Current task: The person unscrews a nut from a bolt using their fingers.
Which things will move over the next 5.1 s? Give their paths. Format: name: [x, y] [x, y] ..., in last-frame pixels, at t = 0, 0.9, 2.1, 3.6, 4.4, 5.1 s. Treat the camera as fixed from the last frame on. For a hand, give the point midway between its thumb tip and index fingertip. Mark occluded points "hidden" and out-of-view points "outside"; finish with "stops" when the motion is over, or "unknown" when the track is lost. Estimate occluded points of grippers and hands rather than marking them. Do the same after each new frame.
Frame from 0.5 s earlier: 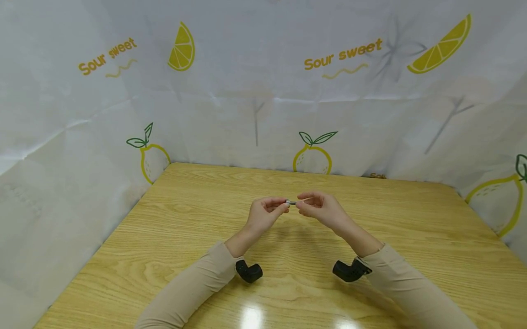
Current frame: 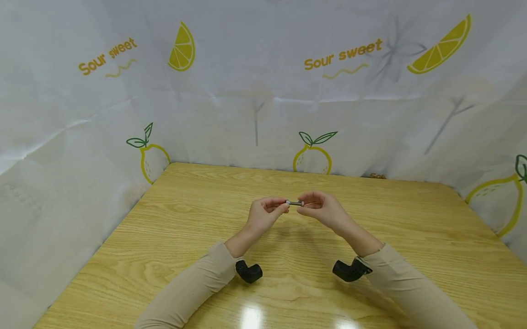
silver metal bolt: [294, 203] [293, 203] [294, 203] [288, 212] [284, 215] [284, 217]
small silver nut: [302, 204] hidden [304, 203] [319, 217] [320, 222] [320, 225]
left hand: [295, 204] [295, 203] [294, 203] [288, 212] [286, 215] [285, 217]
right hand: [304, 205] [305, 202] [307, 206] [323, 219] [325, 227] [324, 228]

